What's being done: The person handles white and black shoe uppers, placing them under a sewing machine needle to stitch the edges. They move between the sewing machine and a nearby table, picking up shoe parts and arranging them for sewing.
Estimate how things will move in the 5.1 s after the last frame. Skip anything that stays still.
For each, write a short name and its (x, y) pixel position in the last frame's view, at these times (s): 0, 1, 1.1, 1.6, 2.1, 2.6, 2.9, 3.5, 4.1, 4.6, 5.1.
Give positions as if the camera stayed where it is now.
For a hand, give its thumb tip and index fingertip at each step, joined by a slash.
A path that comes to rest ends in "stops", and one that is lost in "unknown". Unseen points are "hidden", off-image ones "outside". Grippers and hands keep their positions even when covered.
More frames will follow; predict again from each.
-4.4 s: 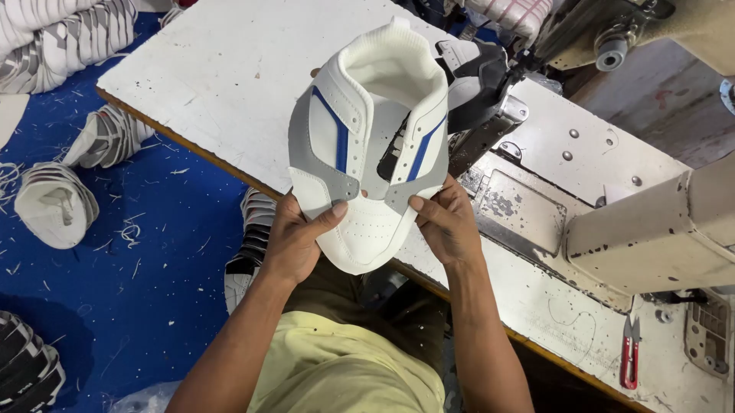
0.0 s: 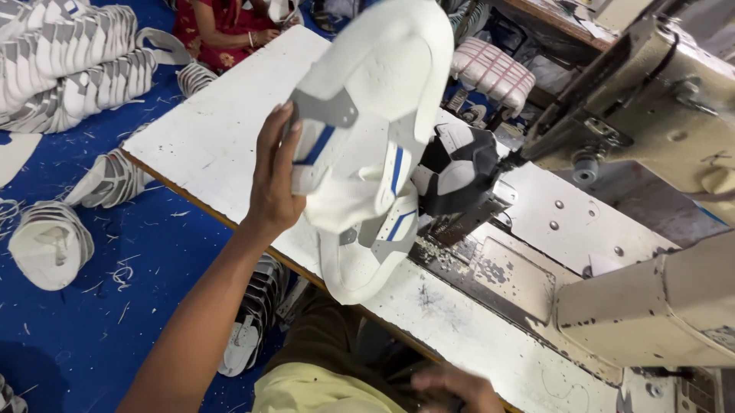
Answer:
white shoe upper with blue stripes and orange heel: (370, 109) (467, 290) (476, 296) (545, 329) (546, 307) (544, 295) (527, 287) (534, 291) (537, 287) stops
left hand: (311, 161)/(300, 124) (432, 246)/(465, 223) (472, 246)/(503, 233) (536, 356)/(531, 329) (528, 361)/(518, 319) (531, 329)/(529, 292) (501, 306)/(487, 269) (508, 321)/(486, 270) (512, 340)/(510, 315) (500, 327)/(507, 309) (502, 328)/(505, 312)
right hand: outside/(432, 398) (526, 370)/(531, 332) outside/(574, 370) outside/(585, 408) outside/(568, 385) (559, 391)/(557, 370) (536, 362)/(526, 349) (542, 363)/(543, 351) (529, 370)/(528, 354) (543, 381)/(537, 370) (529, 366)/(526, 358)

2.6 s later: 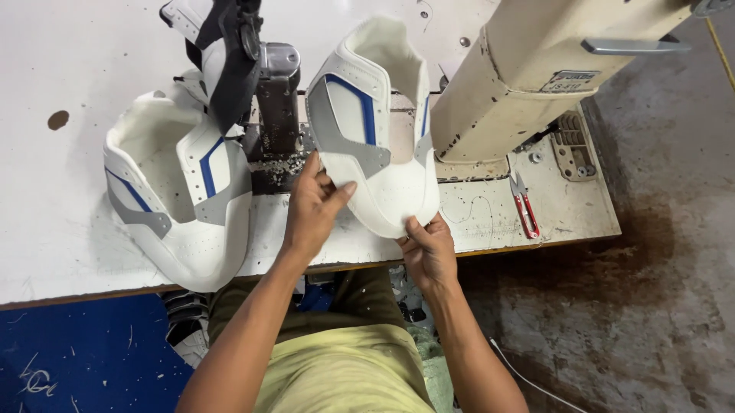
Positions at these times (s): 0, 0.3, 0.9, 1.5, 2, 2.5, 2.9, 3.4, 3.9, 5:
white shoe upper with blue and grey stripes: (178, 193) (178, 193) (178, 193) (178, 193) (178, 193) (178, 193) (178, 193) (178, 193) (178, 193) (101, 87)
white shoe upper with blue stripes and orange heel: (373, 132) (366, 131) (371, 131) (365, 128) (371, 128) (378, 126) (378, 123) (378, 120) (376, 83) (379, 76)
left hand: (356, 182)/(342, 145) (340, 170)/(313, 140) (349, 181)/(309, 143) (357, 199)/(352, 173) (344, 193)/(345, 170) (346, 192)/(346, 174) (346, 193)/(347, 176) (345, 190)/(347, 173) (375, 146)/(385, 126) (190, 154)/(119, 130)
right hand: (410, 219)/(410, 197) (392, 201)/(384, 193) (395, 201)/(396, 187) (378, 218)/(366, 207) (399, 217)/(396, 208) (390, 208)/(388, 201) (390, 207)/(388, 198) (390, 208)/(389, 197) (395, 218)/(394, 210) (379, 224)/(379, 223)

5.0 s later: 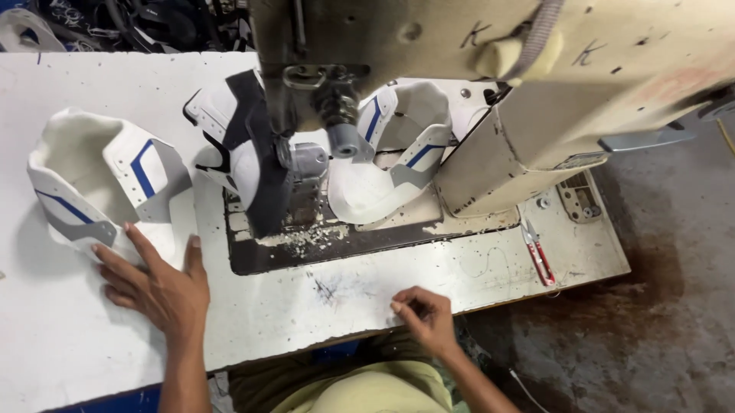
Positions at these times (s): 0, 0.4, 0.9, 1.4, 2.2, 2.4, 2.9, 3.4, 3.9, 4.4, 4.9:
white shoe upper with blue and grey stripes: (111, 189) (110, 190) (106, 196) (121, 198) (128, 200) (120, 203) (130, 201) (132, 198) (130, 200) (117, 199) (117, 199)
white shoe upper with blue stripes and orange heel: (390, 155) (390, 160) (380, 167) (413, 196) (425, 209) (405, 201) (394, 195) (391, 190) (390, 191) (394, 185) (408, 192)
left hand: (201, 244)/(128, 228) (194, 246)/(101, 248) (193, 250)/(99, 246) (192, 257)/(107, 253) (175, 268)/(116, 262) (175, 269)/(117, 263) (181, 271)/(132, 262) (183, 268)/(135, 258) (185, 268)/(134, 260) (417, 270)/(396, 218) (425, 290)/(407, 251)
right hand: (397, 305)/(397, 303) (356, 188)/(376, 159) (375, 203)/(388, 180) (416, 266)/(422, 236) (431, 291)/(438, 267) (412, 267)/(417, 238) (418, 274)/(445, 248) (398, 267)/(439, 235) (394, 277)/(437, 234) (436, 264)/(448, 250) (444, 263)/(447, 243)

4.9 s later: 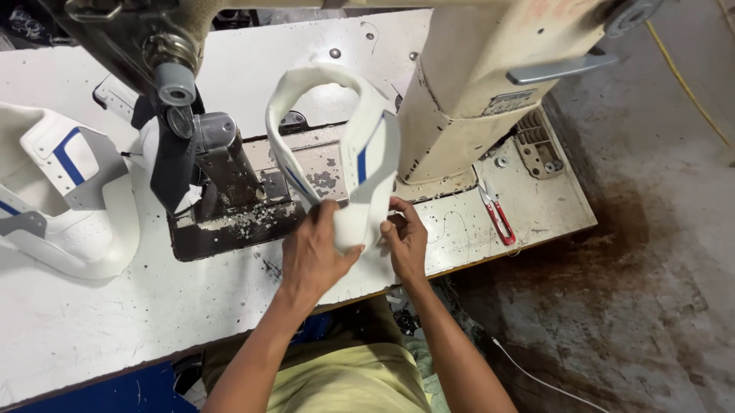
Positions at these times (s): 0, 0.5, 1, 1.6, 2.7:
white shoe upper with blue stripes and orange heel: (342, 155) (367, 189) (649, 154) (493, 174) (333, 213)
left hand: (360, 247)/(336, 210) (332, 281)/(329, 242) (340, 289)/(317, 239) (424, 293)/(398, 219) (315, 313)/(284, 267)
right hand: (381, 220)/(387, 202) (391, 274)/(389, 249) (580, 285)/(595, 252) (491, 289)/(497, 251) (386, 291)/(369, 264)

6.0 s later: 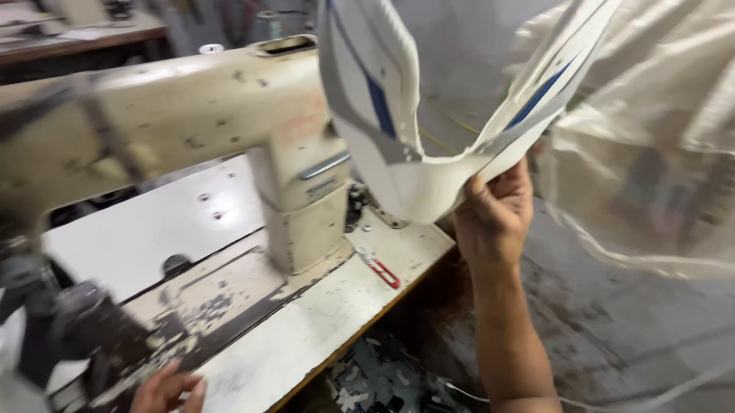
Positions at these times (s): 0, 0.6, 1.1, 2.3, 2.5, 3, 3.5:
white shoe upper with blue stripes and orange heel: (442, 115) (325, 132) (417, 236) (254, 320) (95, 394) outside outside
left hand: (195, 386)/(167, 367) (212, 363)/(173, 323) (237, 412)/(209, 387) outside/(198, 401) outside outside outside
right hand: (478, 177)/(497, 134) (371, 215)/(375, 178) (406, 310)/(395, 283) (293, 376)/(285, 356) outside/(213, 398) outside (149, 354)/(155, 303)

